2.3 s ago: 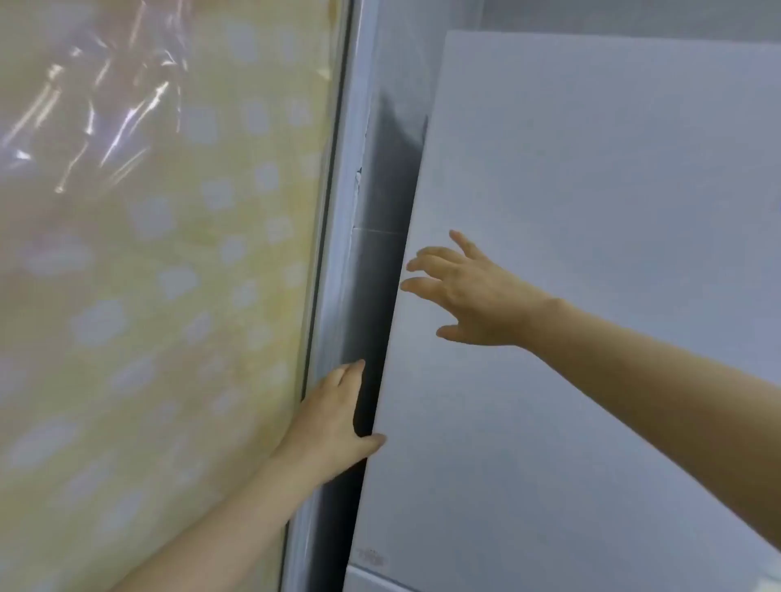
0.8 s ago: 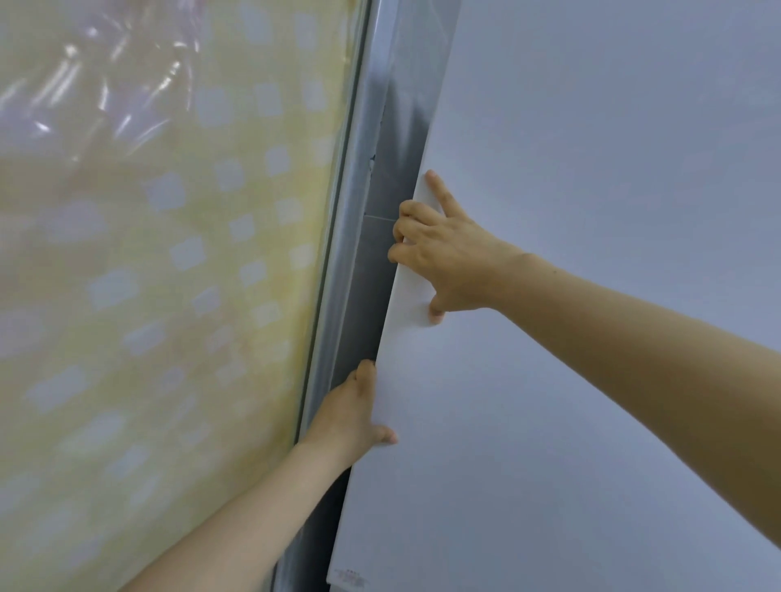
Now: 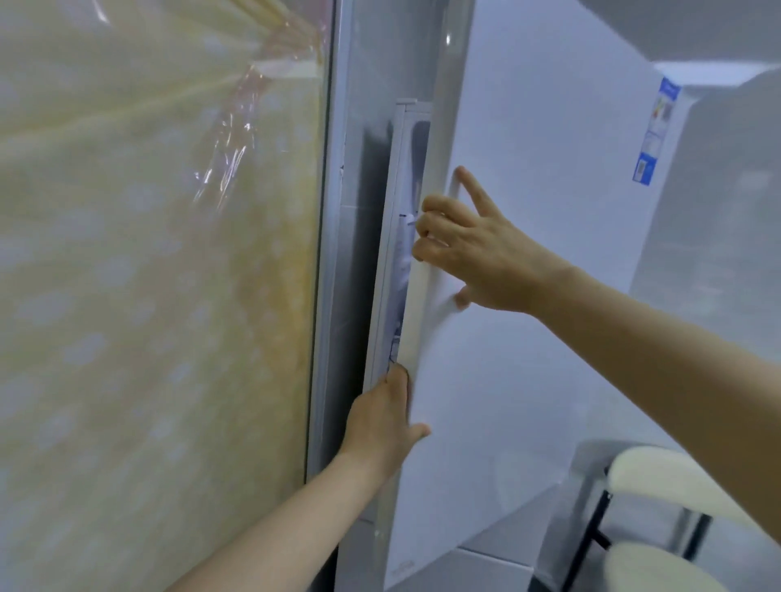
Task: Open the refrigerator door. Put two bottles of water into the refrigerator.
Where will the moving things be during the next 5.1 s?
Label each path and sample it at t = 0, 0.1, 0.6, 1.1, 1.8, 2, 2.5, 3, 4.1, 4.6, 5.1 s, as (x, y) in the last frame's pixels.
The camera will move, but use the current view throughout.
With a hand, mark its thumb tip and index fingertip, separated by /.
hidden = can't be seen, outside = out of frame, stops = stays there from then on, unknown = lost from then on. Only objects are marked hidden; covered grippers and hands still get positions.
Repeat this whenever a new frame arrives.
white refrigerator door: (519, 287) (533, 299) (644, 333) outside outside outside outside outside outside hidden hidden
left hand: (435, 420)/(409, 392) (453, 441)/(425, 412) (575, 529)/(541, 489) outside/(670, 553) outside/(765, 567) outside outside outside unknown
right hand: (464, 291)/(427, 247) (489, 291)/(451, 255) (603, 380)/(591, 296) outside outside outside outside outside unknown

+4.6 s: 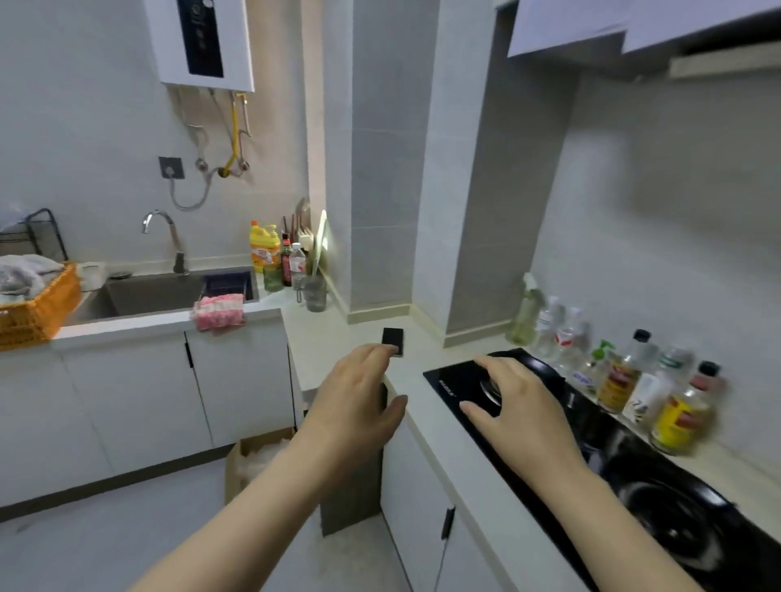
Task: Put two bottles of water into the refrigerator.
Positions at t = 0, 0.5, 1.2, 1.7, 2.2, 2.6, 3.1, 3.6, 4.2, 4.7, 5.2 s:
left hand: (409, 383)/(403, 331) (544, 414)/(553, 364) outside outside outside outside outside outside outside outside outside
right hand: (462, 398)/(473, 351) (615, 458)/(647, 412) outside outside outside outside outside outside unknown

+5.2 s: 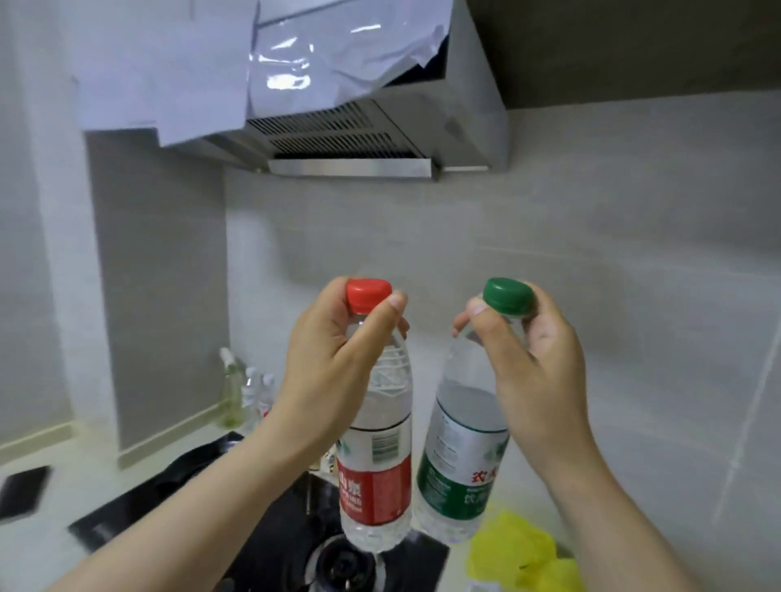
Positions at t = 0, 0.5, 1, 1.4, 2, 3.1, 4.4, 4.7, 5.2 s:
small water bottle with red cap and red label: (375, 421) (75, 482) hidden hidden hidden hidden hidden hidden hidden
small water bottle with green cap and green-white label: (470, 421) (205, 438) outside hidden hidden hidden hidden hidden hidden
left hand: (402, 292)/(396, 310) (97, 301)/(112, 320) unknown
right hand: (476, 303)/(472, 305) (204, 302)/(210, 304) outside unknown

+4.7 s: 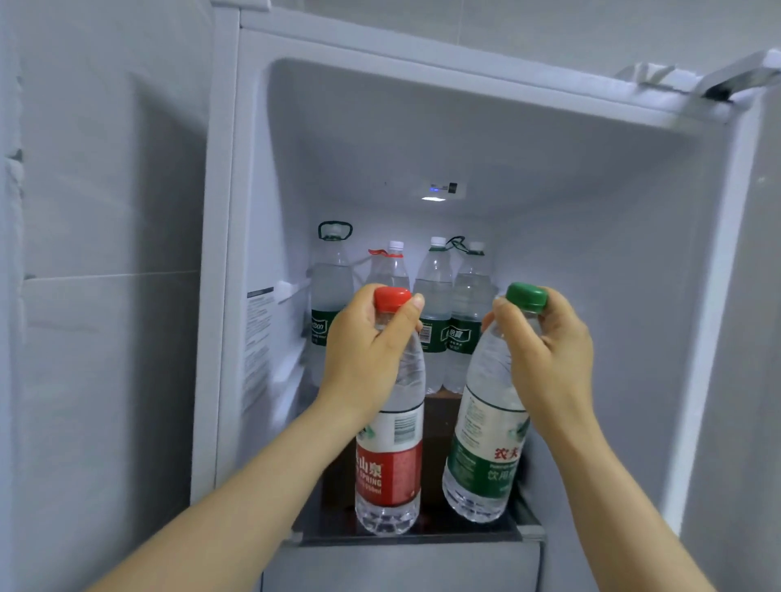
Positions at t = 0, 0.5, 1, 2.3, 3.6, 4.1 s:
small water bottle with red cap and red label: (390, 415) (399, 360) (398, 364) (403, 365) (455, 351) (458, 351)
small water bottle with green cap and green-white label: (494, 411) (466, 362) (455, 366) (480, 356) (483, 350) (482, 348)
left hand: (416, 294)/(412, 307) (411, 284)/(406, 294) (416, 298)/(409, 305) (414, 312)/(409, 306) (459, 310)/(449, 308) (451, 309)/(450, 310)
right hand: (499, 301)/(496, 301) (460, 292)/(460, 296) (450, 300)/(449, 306) (467, 366)/(482, 353) (469, 362)/(484, 344) (470, 362)/(484, 345)

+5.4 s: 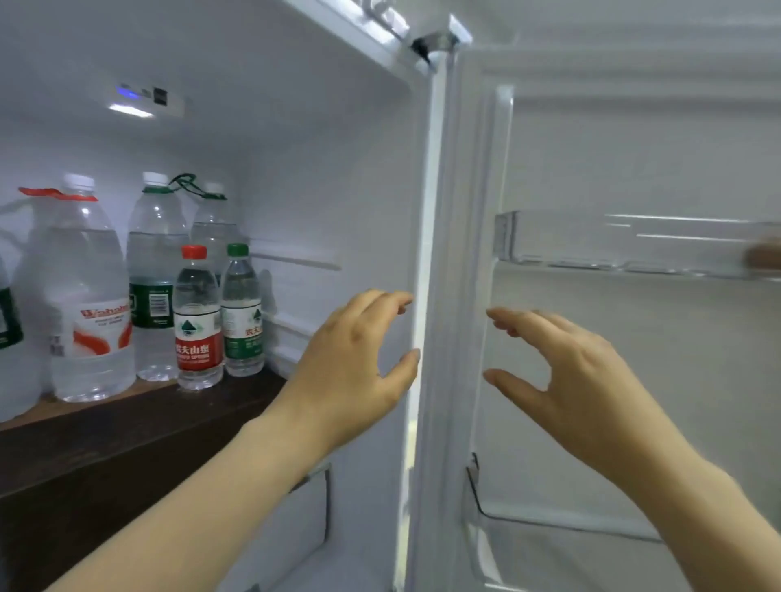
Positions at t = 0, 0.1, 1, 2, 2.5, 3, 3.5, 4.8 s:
left hand: (417, 348)/(415, 296) (466, 359)/(462, 305) outside unknown
right hand: (487, 376)/(486, 312) (537, 385)/(537, 321) outside unknown

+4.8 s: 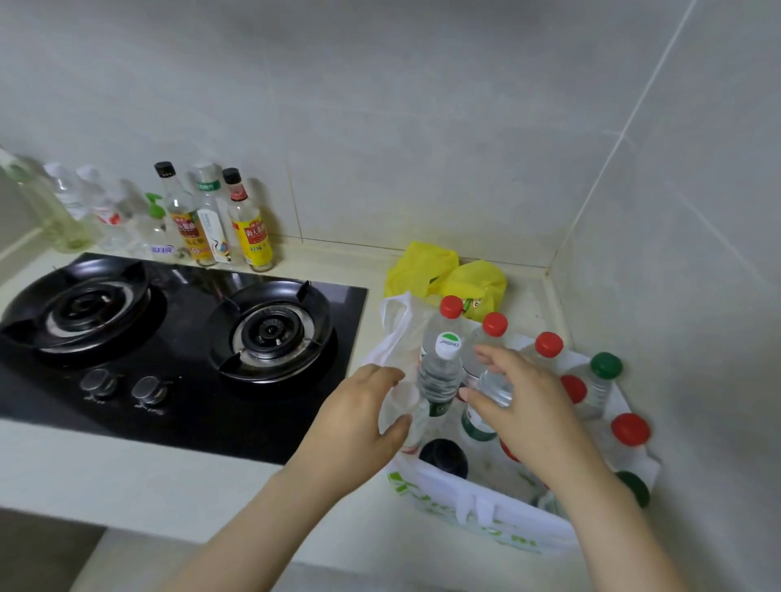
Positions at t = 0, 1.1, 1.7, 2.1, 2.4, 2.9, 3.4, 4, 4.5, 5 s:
small Wahaha water bottle with white cap and red-white label: (406, 417) (399, 417) (394, 394) (334, 303) (189, 226) outside hidden hidden hidden hidden
small water bottle with white cap and dark green label: (441, 376) (437, 376) (458, 338) (461, 257) (396, 149) (84, 23) hidden hidden hidden hidden
left hand: (412, 412)/(410, 368) (422, 414)/(419, 398) (416, 368)/(415, 352) (363, 234)/(369, 218) (203, 29)/(234, 44) unknown
right hand: (462, 387)/(470, 340) (431, 361)/(437, 346) (453, 307)/(461, 290) (465, 165)/(474, 144) outside outside unknown

